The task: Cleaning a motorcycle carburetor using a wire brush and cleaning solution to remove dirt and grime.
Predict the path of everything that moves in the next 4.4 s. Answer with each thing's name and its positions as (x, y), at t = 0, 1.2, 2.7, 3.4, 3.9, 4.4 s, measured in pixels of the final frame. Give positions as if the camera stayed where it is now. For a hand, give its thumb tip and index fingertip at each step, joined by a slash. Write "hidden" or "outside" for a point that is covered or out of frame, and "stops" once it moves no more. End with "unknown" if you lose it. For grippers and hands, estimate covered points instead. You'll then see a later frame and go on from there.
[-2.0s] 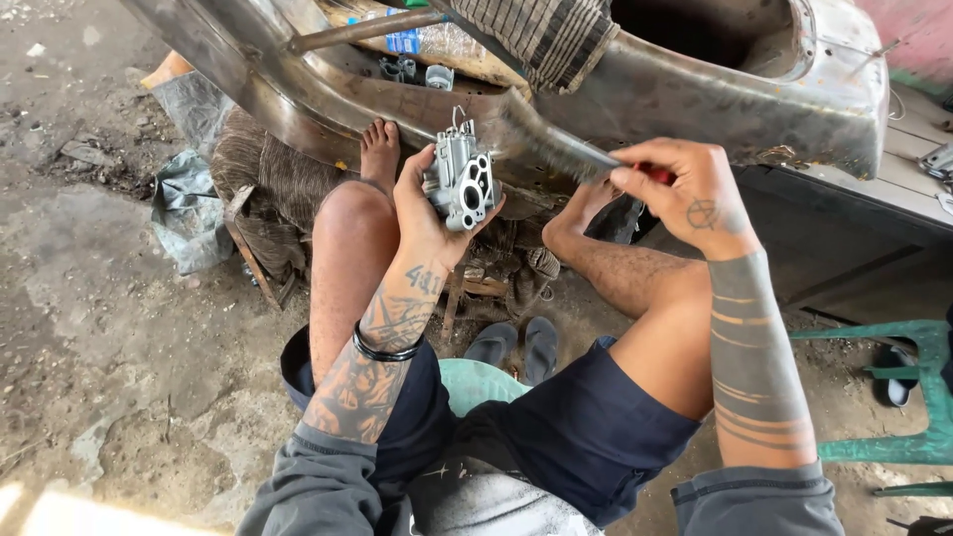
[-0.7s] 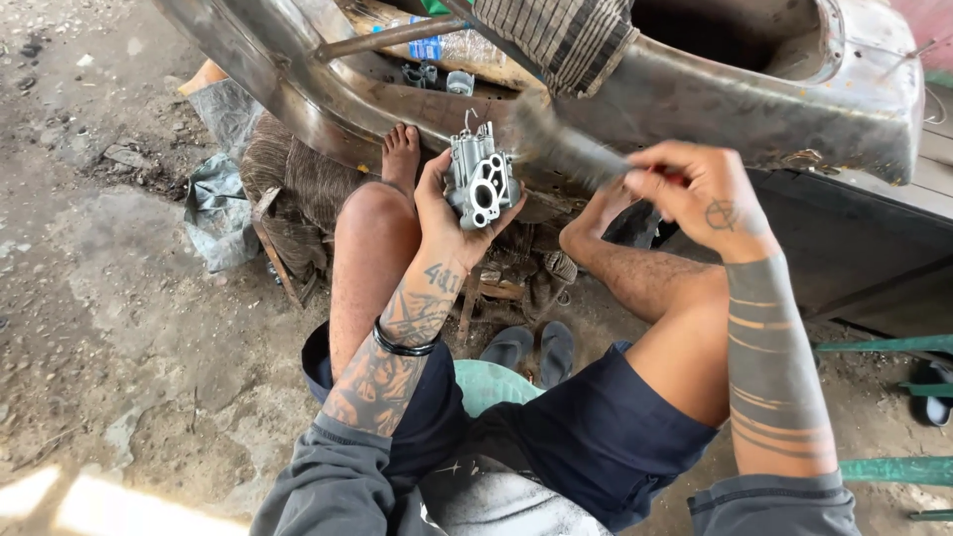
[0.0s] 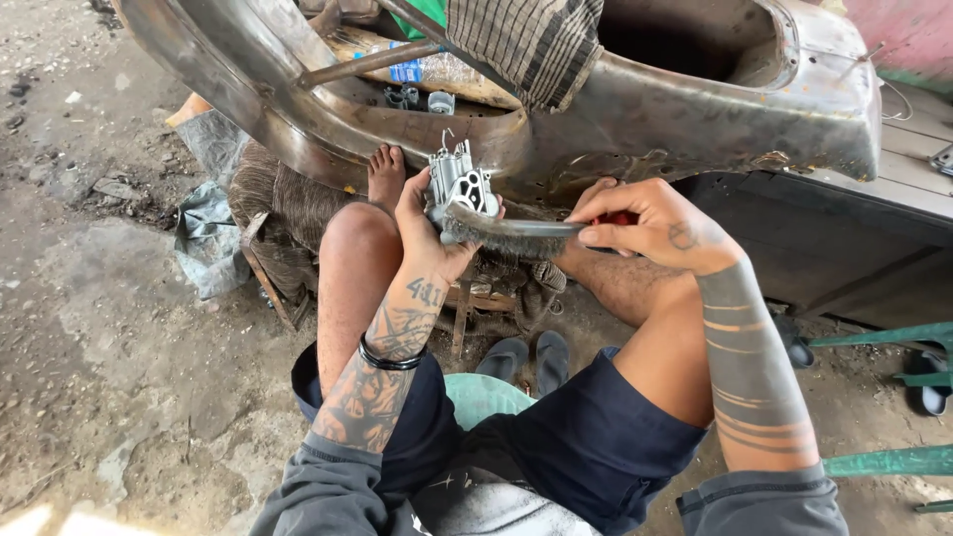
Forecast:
wire brush with red handle: (536, 232) (556, 193) (613, 143) (550, 209) (549, 215) (541, 217)
left hand: (431, 162)/(460, 169) (429, 167)/(452, 177) (427, 162)/(452, 173) (424, 162)/(446, 175) (423, 162)/(435, 164) (420, 165)/(426, 162)
right hand: (578, 234)/(571, 225) (594, 208)/(589, 197) (650, 170)/(652, 157) (596, 210)/(596, 211) (596, 216)/(598, 216) (588, 217)/(587, 220)

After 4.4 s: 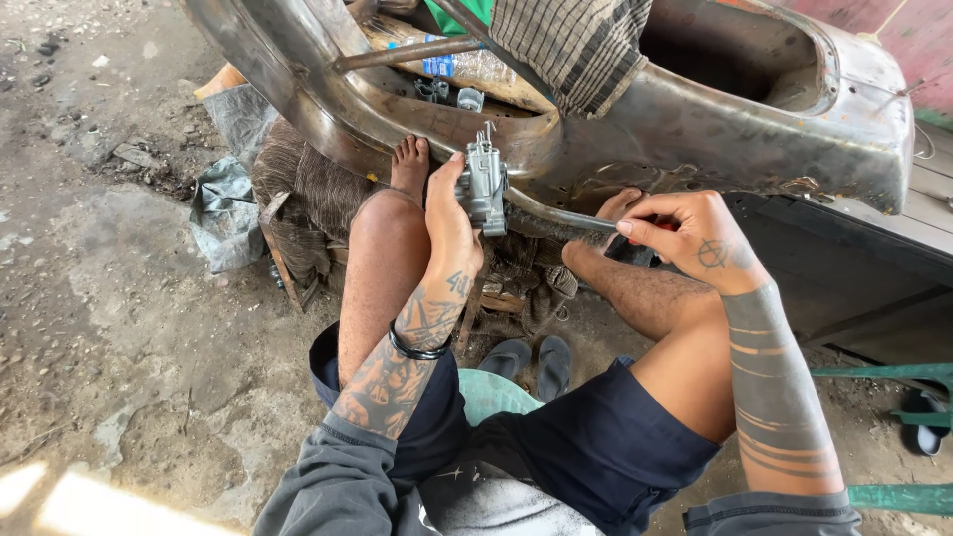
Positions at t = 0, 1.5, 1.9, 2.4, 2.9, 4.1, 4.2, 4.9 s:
silver metal carburetor: (484, 185) (477, 260) (506, 241) (524, 236) (508, 225) (515, 276) (517, 276) (503, 281)
wire brush with red handle: (575, 220) (549, 318) (550, 346) (565, 295) (617, 297) (634, 305) (531, 347) (621, 304)
left hand: (458, 158)/(461, 155) (456, 232)/(470, 227) (493, 251)/(501, 214) (509, 202)/(522, 214) (485, 197)/(521, 205) (499, 239)/(545, 250) (496, 239)/(540, 267) (484, 245)/(525, 255)
right hand: (623, 224)/(620, 227) (577, 335)/(581, 347) (565, 355)/(565, 374) (593, 331)/(593, 324) (623, 333)/(611, 342) (657, 351)/(646, 348) (563, 381)/(568, 375) (646, 341)/(646, 350)

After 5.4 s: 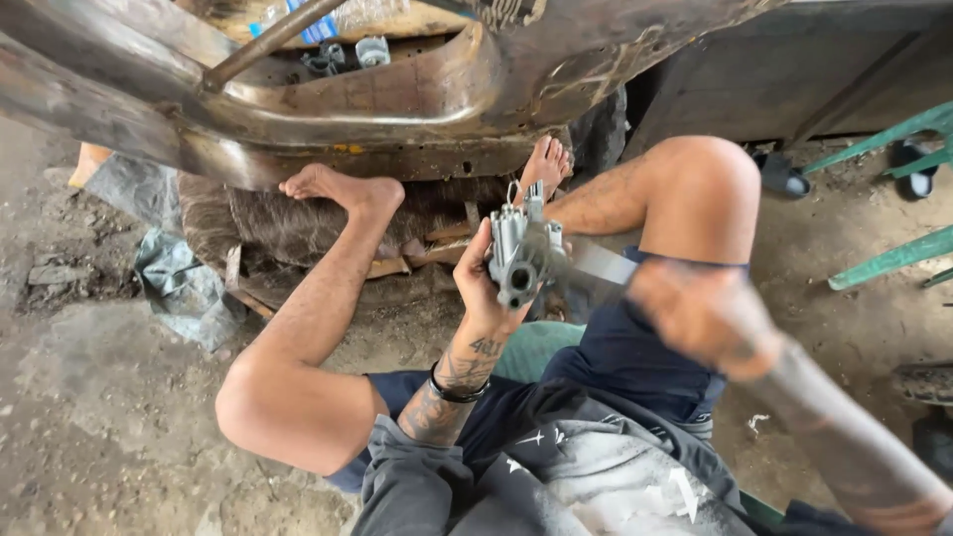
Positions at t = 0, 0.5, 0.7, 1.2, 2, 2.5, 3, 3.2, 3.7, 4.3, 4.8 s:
silver metal carburetor: (523, 250) (518, 247) (519, 251) (507, 254) (450, 242) (368, 253) (350, 246) (399, 256) (333, 242) (365, 247) (433, 235)
wire brush with red handle: (599, 265) (561, 312) (591, 278) (672, 168) (478, 128) (538, 300) (535, 332) (516, 277) (541, 331) (518, 341) (501, 189)
left hand: (486, 219)/(528, 214) (489, 222)/(528, 217) (486, 220)/(526, 212) (464, 234)/(496, 213) (409, 260)/(409, 206) (321, 287)/(307, 225) (300, 288)/(281, 232) (371, 275)/(362, 219) (294, 273)/(279, 227) (320, 276)/(310, 229) (402, 256)/(407, 197)
right hand: (658, 291)/(654, 291) (606, 322)/(613, 320) (665, 237)/(667, 233) (700, 194)/(697, 234) (506, 204)/(511, 204) (567, 333)/(572, 340) (567, 358)/(568, 361) (545, 317)/(550, 320) (565, 364)/(572, 360) (555, 364)/(560, 370) (538, 257)/(542, 264)

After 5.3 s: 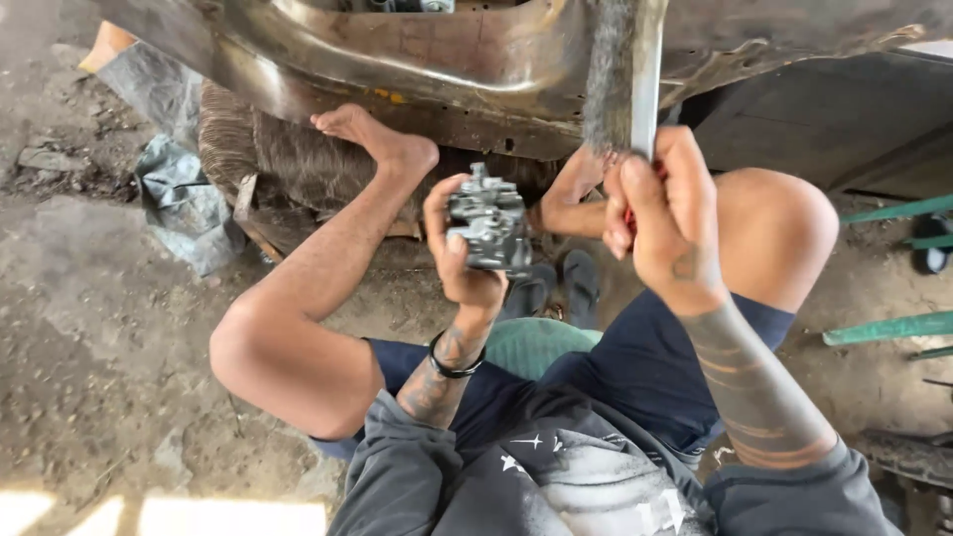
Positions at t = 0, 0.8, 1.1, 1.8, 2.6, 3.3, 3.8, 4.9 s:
silver metal carburetor: (487, 222) (414, 206) (474, 224) (474, 220) (367, 200) (482, 229) (480, 219) (535, 245)
wire brush with red handle: (628, 104) (530, 299) (561, 133) (565, 110) (530, 325) (553, 186) (548, 240) (675, 184)
left hand: (462, 240)/(464, 177) (373, 228)/(363, 171) (447, 248)/(449, 184) (443, 237)/(446, 184) (319, 219)/(313, 173) (452, 246)/(456, 195) (451, 232)/(456, 182) (496, 219)/(530, 201)
right hand: (636, 162)/(624, 164) (558, 339)/(562, 345) (580, 190)/(575, 207) (576, 157)/(582, 174) (556, 361)/(563, 368) (582, 237)/(585, 251) (569, 279)/(572, 291) (671, 295)/(673, 301)

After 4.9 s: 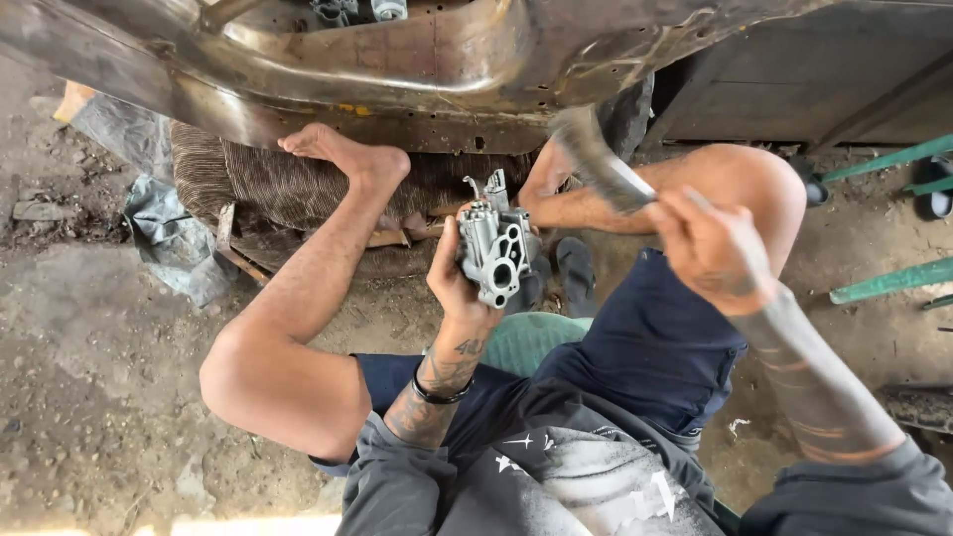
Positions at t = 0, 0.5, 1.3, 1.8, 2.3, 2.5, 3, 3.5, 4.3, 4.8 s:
silver metal carburetor: (493, 247) (486, 251) (460, 206) (332, 84) (394, 97) (429, 87) (446, 75) (443, 84) (471, 90) (475, 91)
wire brush with red handle: (615, 176) (606, 163) (621, 53) outside (560, 12) (562, 128) (560, 2) (533, 106) (567, 124) (569, 126)
left hand: (451, 226)/(484, 205) (441, 224)/(483, 202) (417, 187)/(462, 174) (273, 56)/(325, 35) (340, 69)/(354, 55) (366, 58)/(396, 35) (379, 30)/(413, 11) (385, 48)/(415, 23) (411, 56)/(444, 38) (420, 55)/(451, 33)
right hand: (623, 285)/(625, 292) (682, 186)/(646, 197) (672, 76)/(667, 80) outside (589, 1)/outside (581, 120)/(568, 75) (563, 41)/(606, 15) (552, 107)/(596, 71) (603, 109)/(625, 73) (606, 104)/(614, 65)

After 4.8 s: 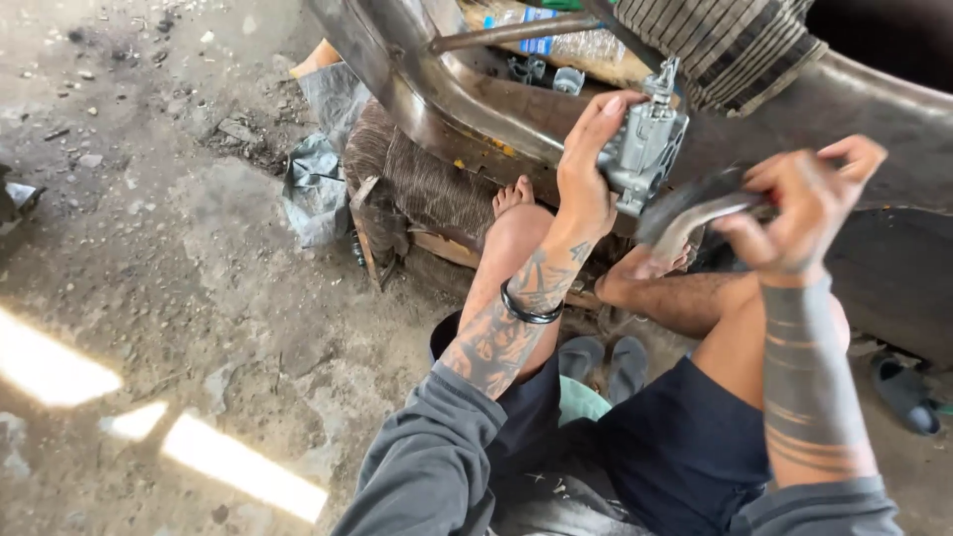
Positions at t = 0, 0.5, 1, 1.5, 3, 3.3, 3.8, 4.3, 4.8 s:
silver metal carburetor: (646, 146) (643, 137) (648, 146) (650, 147) (663, 159) (712, 182) outside outside outside
wire brush with red handle: (704, 208) (742, 172) (766, 126) (742, 128) (726, 198) (807, 185) outside outside outside
left hand: (619, 105)/(647, 99) (611, 105)/(643, 96) (621, 106)/(644, 100) (623, 109)/(649, 106) (636, 119)/(670, 122) (691, 130)/(724, 136) outside outside outside
right hand: (748, 200)/(764, 177) (775, 171)/(786, 179) (773, 148)/(790, 167) (762, 158)/(774, 176) (760, 202)/(787, 202) (837, 210)/(859, 213) outside outside outside

